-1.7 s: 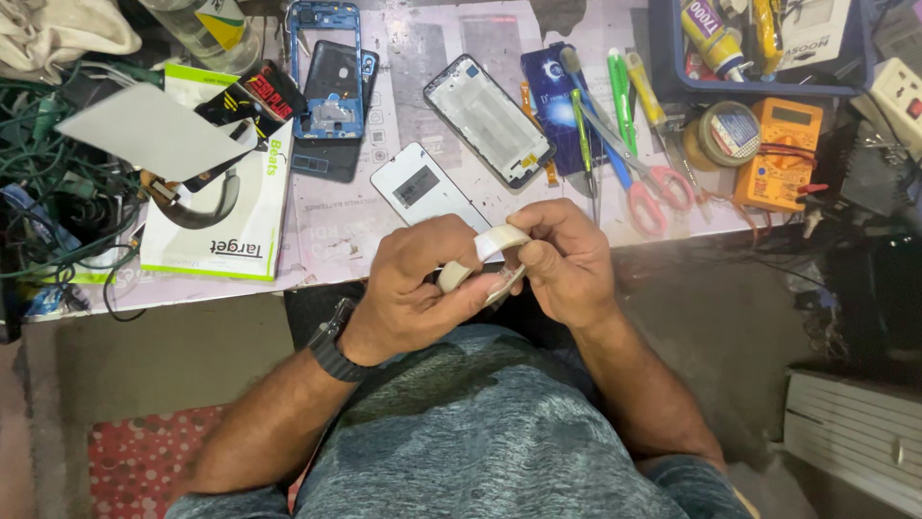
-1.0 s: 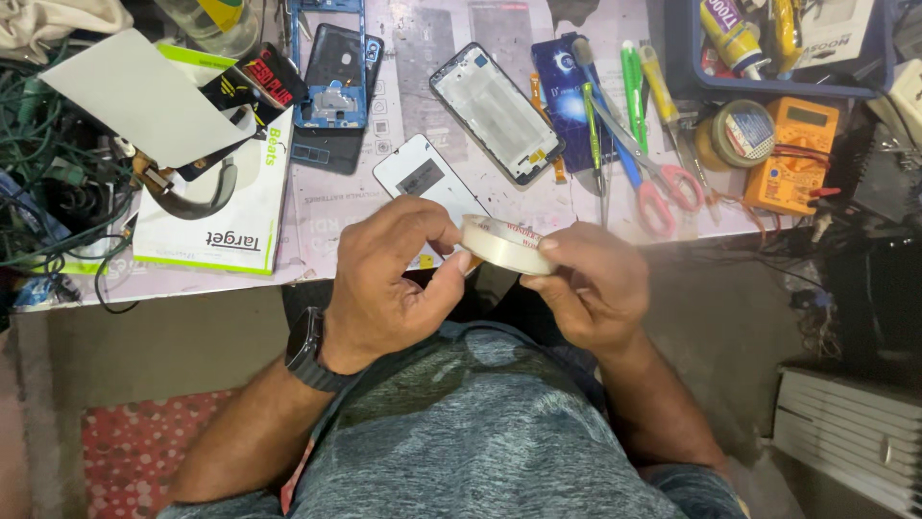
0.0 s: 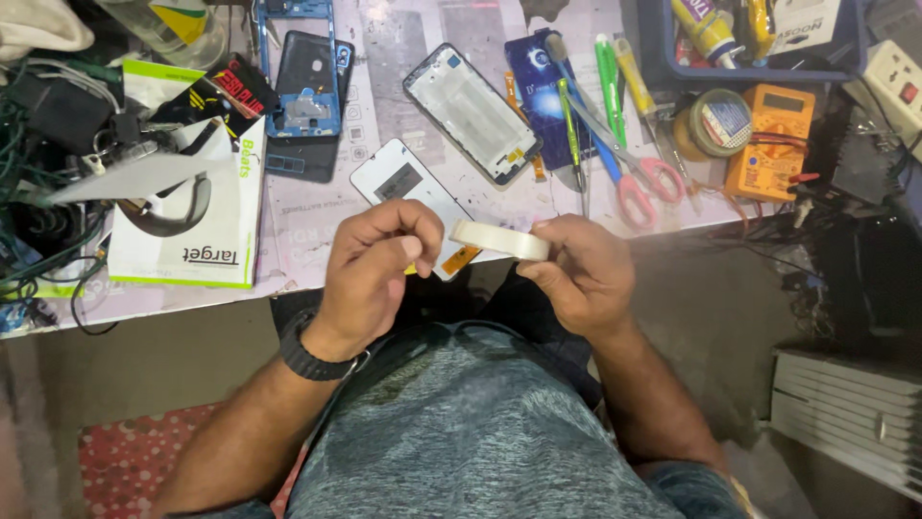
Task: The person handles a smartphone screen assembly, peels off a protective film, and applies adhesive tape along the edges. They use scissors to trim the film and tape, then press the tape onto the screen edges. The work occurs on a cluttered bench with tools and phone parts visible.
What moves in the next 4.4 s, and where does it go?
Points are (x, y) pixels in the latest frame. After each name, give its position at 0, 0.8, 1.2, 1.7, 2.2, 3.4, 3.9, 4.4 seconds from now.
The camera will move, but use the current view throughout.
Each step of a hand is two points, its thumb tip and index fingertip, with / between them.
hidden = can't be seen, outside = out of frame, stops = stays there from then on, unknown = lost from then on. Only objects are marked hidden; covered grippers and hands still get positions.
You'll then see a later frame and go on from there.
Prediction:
roll of clear adhesive tape: (500, 241) (628, 155) (618, 152) (618, 152) (618, 152) (595, 154) (517, 181) (520, 214)
white-backed phone screen panel with orange flex cable: (418, 203) (418, 203) (418, 203) (419, 200) (422, 209) (426, 221) (433, 229) (433, 229)
left hand: (412, 246)/(430, 248) (417, 283)/(415, 253) (435, 281)/(439, 266) (428, 271)/(407, 196) (384, 215)/(349, 168) (392, 195)/(367, 176) (485, 249)/(462, 213) (455, 256)/(450, 201)
right hand: (525, 262)/(541, 231) (613, 203)/(639, 175) (460, 294)/(467, 289) (463, 285)/(486, 246) (463, 269)/(481, 221) (598, 208)/(598, 199) (506, 228)/(508, 223) (549, 232)/(536, 204)

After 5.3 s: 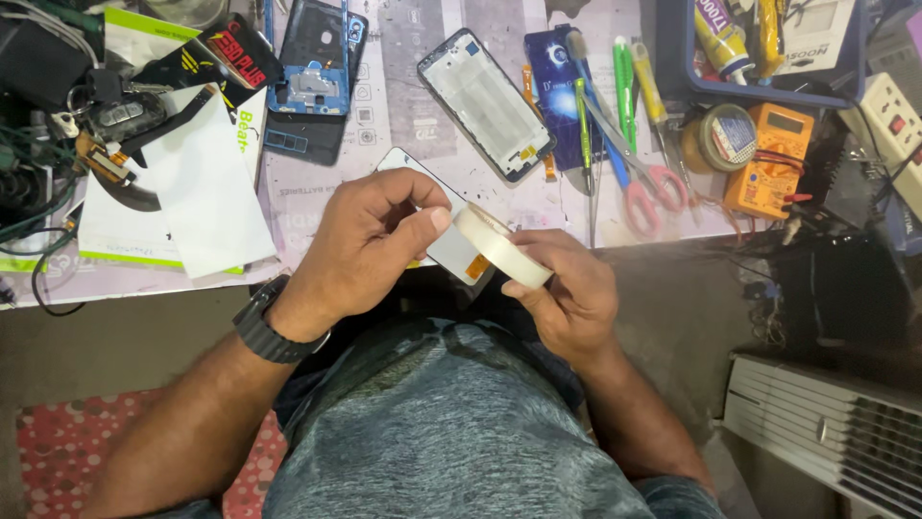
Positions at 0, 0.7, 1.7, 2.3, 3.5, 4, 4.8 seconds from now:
roll of clear adhesive tape: (503, 247) (498, 249) (492, 227) (485, 206) (488, 206) (488, 201) (488, 197)
left hand: (441, 216)/(442, 219) (441, 210)/(431, 217) (405, 167)/(393, 169) (407, 165)/(392, 172) (406, 171)/(392, 173) stops
right hand: (503, 282)/(518, 258) (498, 286)/(515, 255) (498, 258)/(502, 215) (497, 247)/(498, 194) (495, 237)/(503, 193) (499, 233)/(506, 191) (494, 229)/(500, 188)

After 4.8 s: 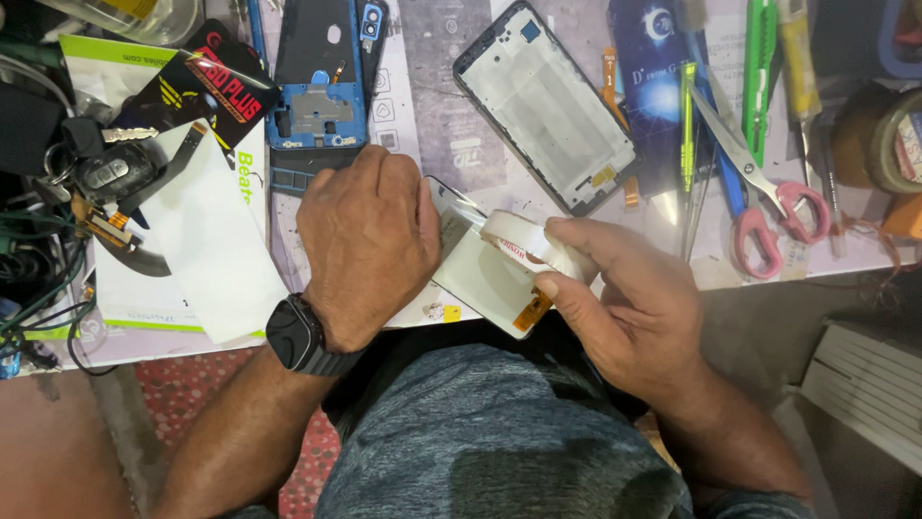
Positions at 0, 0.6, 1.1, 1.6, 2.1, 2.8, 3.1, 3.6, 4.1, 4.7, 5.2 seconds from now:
roll of clear adhesive tape: (539, 249) (540, 250) (542, 251) (542, 251) (541, 249) (540, 249) (540, 247) (539, 241) (534, 255) (541, 259) (554, 284)
right hand: (546, 283)/(558, 227) (546, 284)/(558, 228) (547, 286)/(559, 229) (547, 287)/(559, 230) (547, 287)/(559, 229) (544, 282)/(556, 228) (545, 282)/(557, 226) (544, 272)/(555, 218) (536, 289)/(560, 223) (547, 293)/(561, 246) (560, 326)/(572, 276)

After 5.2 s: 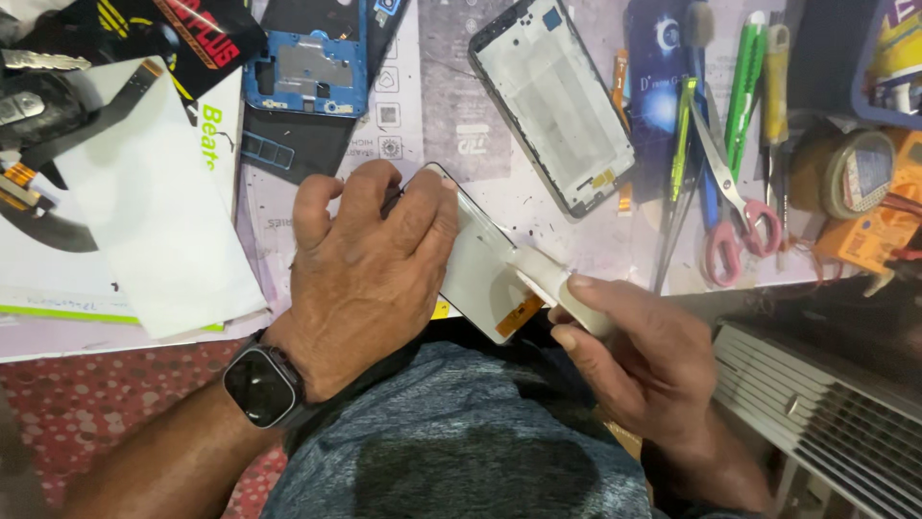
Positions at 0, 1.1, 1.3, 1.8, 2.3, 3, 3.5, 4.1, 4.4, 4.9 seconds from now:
roll of clear adhesive tape: (560, 291) (582, 318) (586, 317) (605, 336) (596, 333) (591, 318) stops
left hand: (436, 236)/(450, 183) (434, 220)/(441, 180) (428, 219)/(437, 181) (433, 218)/(440, 175) (441, 223)/(448, 172) (446, 225)/(452, 183) (443, 228)/(454, 181) (447, 220)/(458, 186) (443, 223)/(467, 189) (438, 228)/(473, 197)
right hand: (561, 334)/(582, 284) (580, 361)/(595, 290) (580, 355)/(600, 296) (604, 370)/(606, 322) (594, 361)/(567, 285) (591, 349)/(534, 262) (589, 348)/(542, 268) (583, 346)/(537, 258) stops

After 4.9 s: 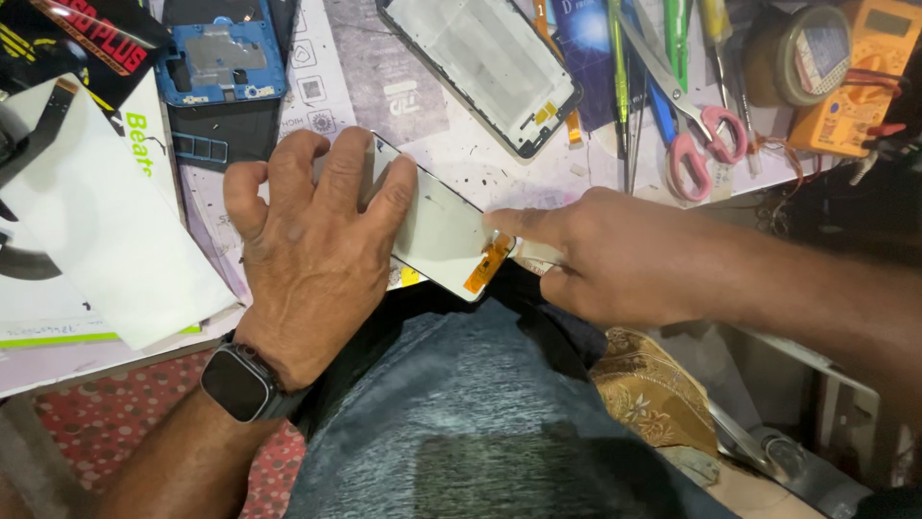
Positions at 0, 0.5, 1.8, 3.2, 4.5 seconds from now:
roll of clear adhesive tape: (545, 257) (547, 257) (551, 270) (549, 270) (557, 271)
left hand: (377, 201)/(403, 163) (421, 220)/(420, 170) (416, 219)/(411, 166) (422, 229)/(417, 177) (431, 228)/(421, 175)
right hand: (546, 288)/(493, 212) (551, 282)/(497, 209) (571, 311)/(503, 238) (554, 293)/(502, 228) (554, 294)/(504, 228)

